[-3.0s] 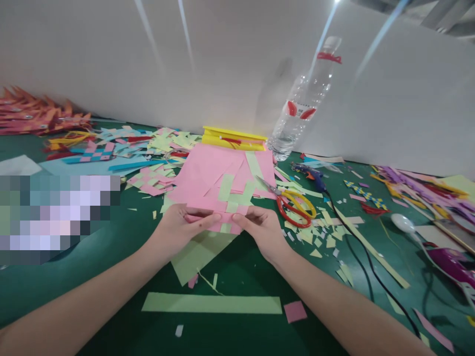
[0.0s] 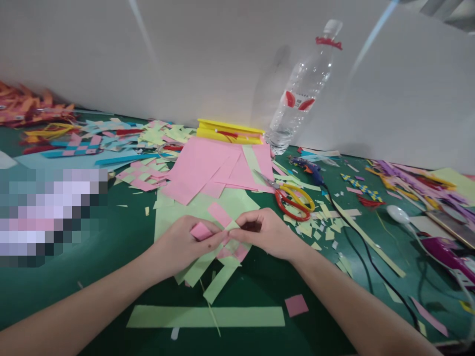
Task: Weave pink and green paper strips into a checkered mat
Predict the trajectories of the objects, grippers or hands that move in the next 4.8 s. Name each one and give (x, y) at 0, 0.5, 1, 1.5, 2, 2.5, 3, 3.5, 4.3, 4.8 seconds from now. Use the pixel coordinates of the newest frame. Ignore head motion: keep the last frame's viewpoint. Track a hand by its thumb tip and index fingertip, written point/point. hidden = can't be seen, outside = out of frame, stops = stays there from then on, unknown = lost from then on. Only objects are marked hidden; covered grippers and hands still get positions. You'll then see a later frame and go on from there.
woven pink and green paper mat: (223, 245) (217, 212) (208, 202) (198, 193) (203, 195) (206, 197) (204, 194) (202, 194) (190, 182) (203, 192)
red and yellow scissors: (284, 194) (284, 194) (283, 192) (284, 172) (249, 203) (245, 208) (244, 204) (271, 184) (261, 183) (241, 203)
left hand: (230, 236)/(224, 255) (214, 210)/(213, 217) unknown
right hand: (227, 238)/(234, 242) (279, 185)/(283, 183) (285, 200)/(292, 193) (287, 187)/(291, 173) (256, 218)/(256, 193) (254, 222)/(250, 199) (256, 215)/(251, 198) (265, 192)/(266, 180) (265, 197)/(272, 176) (251, 218)/(253, 192)

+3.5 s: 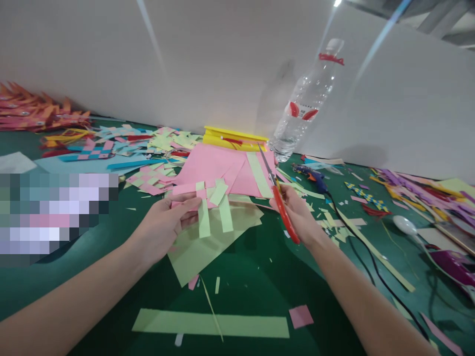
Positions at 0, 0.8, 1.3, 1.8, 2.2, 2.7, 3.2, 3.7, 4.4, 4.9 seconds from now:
woven pink and green paper mat: (208, 200) (197, 188) (209, 197) (210, 199) (209, 198) (209, 197) (208, 197) (204, 194) (202, 191) (205, 208)
red and yellow scissors: (278, 193) (269, 192) (250, 210) (251, 211) (251, 210) (250, 210) (248, 210) (257, 202) (269, 188) (272, 186)
left hand: (202, 199)/(202, 198) (194, 190)/(190, 189) (198, 200)/(199, 196) (202, 199)/(203, 199) (201, 201)/(203, 199) (200, 201)/(203, 199) (198, 200)/(199, 200) (197, 199)/(197, 197) (194, 196)/(194, 191) (202, 197)/(195, 181)
right hand: (270, 199)/(271, 188) (269, 204)/(277, 184) (255, 225)/(258, 199) (257, 223)/(259, 199) (258, 220)/(261, 198) (259, 218)/(260, 198) (261, 218)/(257, 197) (266, 211)/(267, 192) (273, 201)/(277, 186) (275, 200)/(281, 185)

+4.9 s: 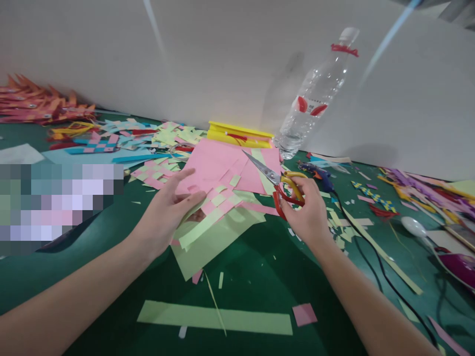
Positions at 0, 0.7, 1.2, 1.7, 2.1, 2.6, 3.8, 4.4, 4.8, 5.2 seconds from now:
woven pink and green paper mat: (209, 204) (210, 186) (212, 186) (207, 178) (207, 178) (209, 183) (208, 188) (214, 186) stops
red and yellow scissors: (279, 182) (284, 179) (284, 179) (284, 179) (277, 183) (278, 191) (260, 201) (257, 203) (260, 200) (275, 187)
left hand: (207, 192)/(199, 176) (207, 196)/(215, 185) (209, 190)/(205, 211) (197, 186)/(196, 200) (202, 191)/(205, 197) (202, 192)/(197, 196) (203, 189)/(206, 193) (204, 196)/(212, 193) (204, 193)/(209, 194) (204, 190)/(207, 194)
right hand: (280, 197)/(287, 181) (282, 195)/(289, 179) (283, 196)/(290, 180) (283, 196)/(290, 180) (279, 200)/(285, 184) (281, 202)/(289, 184) (264, 216)/(268, 191) (264, 216)/(262, 196) (267, 212)/(264, 196) (275, 202)/(277, 187)

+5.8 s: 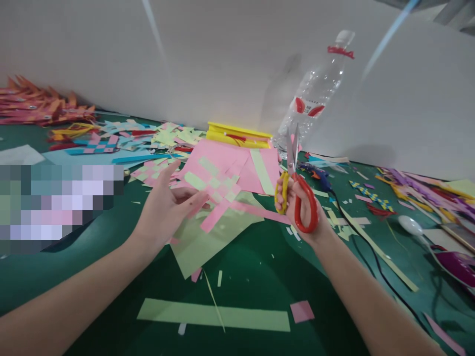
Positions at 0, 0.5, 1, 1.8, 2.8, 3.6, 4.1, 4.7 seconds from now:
woven pink and green paper mat: (214, 189) (214, 194) (213, 202) (201, 194) (202, 194) (198, 190) stops
red and yellow scissors: (294, 181) (301, 177) (305, 177) (262, 193) (255, 201) stops
left hand: (209, 192)/(185, 163) (202, 190)/(214, 194) (212, 204)/(211, 198) (201, 187)/(197, 190) (188, 174)/(196, 178) (204, 188)/(197, 187) (195, 187)/(197, 185) (193, 185)/(192, 183)
right hand: (292, 181)/(280, 183) (312, 171)/(284, 185) (315, 171)/(289, 183) (264, 213)/(268, 189) (261, 215)/(265, 193) stops

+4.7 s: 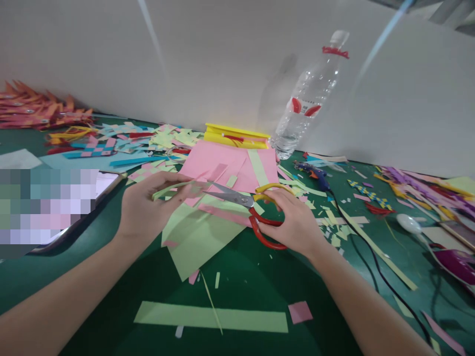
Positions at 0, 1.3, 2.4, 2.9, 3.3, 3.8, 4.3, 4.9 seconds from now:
woven pink and green paper mat: (193, 189) (194, 193) (194, 195) (195, 200) (196, 202) (195, 201) (195, 200) (203, 197)
left hand: (190, 187)/(188, 185) (199, 188)/(194, 209) (200, 188)/(196, 207) (201, 190)/(192, 211) (202, 189)/(192, 212) (200, 186)/(191, 208) (200, 185)/(196, 202) (212, 207)/(205, 200)

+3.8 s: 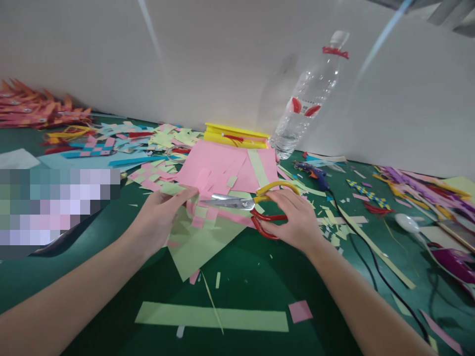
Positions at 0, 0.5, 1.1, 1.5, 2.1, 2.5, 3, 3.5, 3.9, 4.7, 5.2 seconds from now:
woven pink and green paper mat: (195, 202) (195, 201) (203, 197) (203, 197) (202, 196) (202, 197) (200, 195) (199, 193) (202, 198) (206, 203) (207, 203)
red and yellow scissors: (253, 205) (253, 203) (253, 207) (252, 208) (252, 209) (252, 209) (254, 207) (273, 189) (252, 209) stops
left hand: (201, 186)/(191, 208) (200, 185)/(197, 202) (212, 207)/(205, 200) (210, 207)/(203, 202) (210, 204)/(204, 198) (210, 203)/(202, 196) (209, 202)/(202, 202) (205, 199)/(200, 200) (208, 205)/(205, 197) (213, 211)/(203, 178) (214, 210)/(202, 179)
right hand: (259, 216)/(262, 196) (261, 216)/(261, 194) (261, 221)/(259, 199) (261, 223)/(257, 202) (260, 222)/(255, 202) (261, 222)/(255, 204) (262, 220)/(257, 202) (267, 209)/(269, 188) (257, 227)/(257, 199) (257, 228)/(254, 201) (256, 230)/(253, 201)

